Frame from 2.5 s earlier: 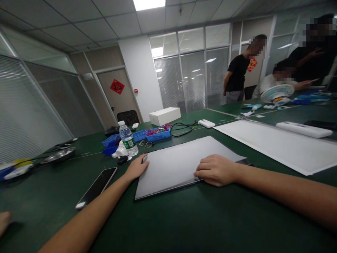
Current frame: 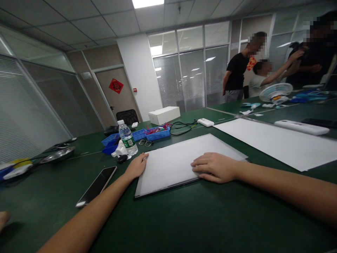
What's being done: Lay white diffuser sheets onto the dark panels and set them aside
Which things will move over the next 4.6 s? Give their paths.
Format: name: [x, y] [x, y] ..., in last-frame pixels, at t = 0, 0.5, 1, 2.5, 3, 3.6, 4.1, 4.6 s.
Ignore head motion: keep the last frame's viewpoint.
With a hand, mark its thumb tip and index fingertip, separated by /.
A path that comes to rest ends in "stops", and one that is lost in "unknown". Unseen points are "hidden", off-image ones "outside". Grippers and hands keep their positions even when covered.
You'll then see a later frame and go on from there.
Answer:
translucent diffuser sheet: [273, 141] [273, 141] [273, 141] [273, 138] [273, 138] [273, 138] [261, 140] [188, 161]
right hand: [202, 177]/[193, 173] [205, 174]/[194, 165] [234, 138]/[241, 136] [232, 145]/[235, 141] [232, 145]/[234, 141] [235, 139]/[233, 137] [226, 139]/[219, 136] [204, 174]/[193, 173]

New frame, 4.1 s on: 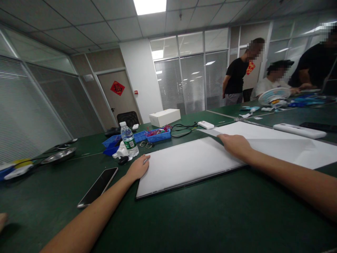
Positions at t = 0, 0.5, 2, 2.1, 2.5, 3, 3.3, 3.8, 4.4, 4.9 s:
translucent diffuser sheet: [258, 142] [189, 161] [189, 162] [189, 163] [189, 163] [189, 163] [189, 163] [189, 163] [189, 163] hidden
opaque white sheet: hidden [275, 143] [275, 143] [275, 143] [275, 143] [275, 143] [274, 143] [265, 142] [216, 150] [194, 159]
right hand: [226, 141]/[219, 138] [205, 174]/[194, 173] [215, 148]/[215, 142] unknown

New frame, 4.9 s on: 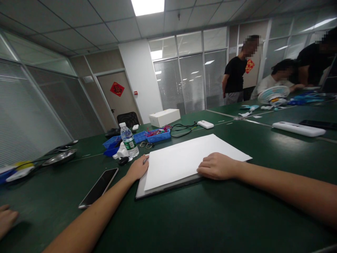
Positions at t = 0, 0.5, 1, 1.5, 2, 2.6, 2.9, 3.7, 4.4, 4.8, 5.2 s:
dark flat display panel: [189, 169] [189, 169] [189, 169] [189, 169] [189, 169] [189, 169] [189, 167] [189, 165] [190, 159] [191, 158] [194, 160]
opaque white sheet: [192, 159] [191, 160] [188, 161] [188, 162] [189, 162] [188, 163] [188, 163] [189, 160] [189, 148] [191, 149] [193, 153]
right hand: [203, 173]/[201, 171] [204, 175]/[197, 173] [205, 175]/[196, 171] [207, 180]/[196, 176] [208, 184]/[196, 181] [205, 182]/[191, 178] [205, 184]/[190, 173] [206, 182]/[204, 180] [212, 156]/[208, 155] [209, 158]/[206, 151] [210, 161]/[207, 159]

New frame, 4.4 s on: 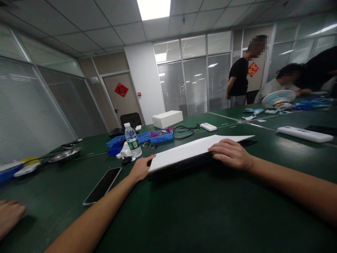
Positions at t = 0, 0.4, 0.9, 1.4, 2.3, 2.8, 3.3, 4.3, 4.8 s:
dark flat display panel: [196, 160] [197, 159] [198, 162] [199, 153] [254, 136] [257, 135] stops
right hand: [217, 157]/[214, 157] [214, 159]/[211, 152] [215, 162]/[211, 161] [217, 145]/[214, 141] [242, 121]/[246, 117] [248, 121]/[250, 119] stops

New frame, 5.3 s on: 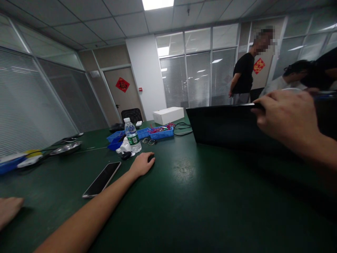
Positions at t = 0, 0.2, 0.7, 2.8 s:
dark flat display panel: [252, 131] [234, 141] [200, 173] hidden
left hand: [155, 158]/[154, 154] [153, 156]/[153, 153] [144, 147]/[148, 149] unknown
right hand: [254, 109]/[258, 103] [234, 128]/[237, 121] [200, 202]/[192, 191] [211, 139]/[211, 133]

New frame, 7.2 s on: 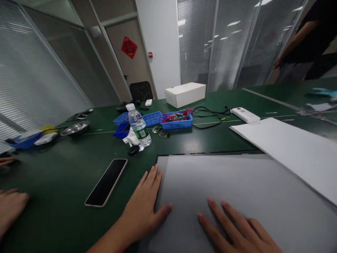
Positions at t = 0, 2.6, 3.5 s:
translucent diffuser sheet: [226, 200] [248, 229] hidden
opaque white sheet: [298, 153] outside outside
left hand: [169, 206]/[163, 170] [163, 190]/[164, 176] [159, 184]/[158, 172]

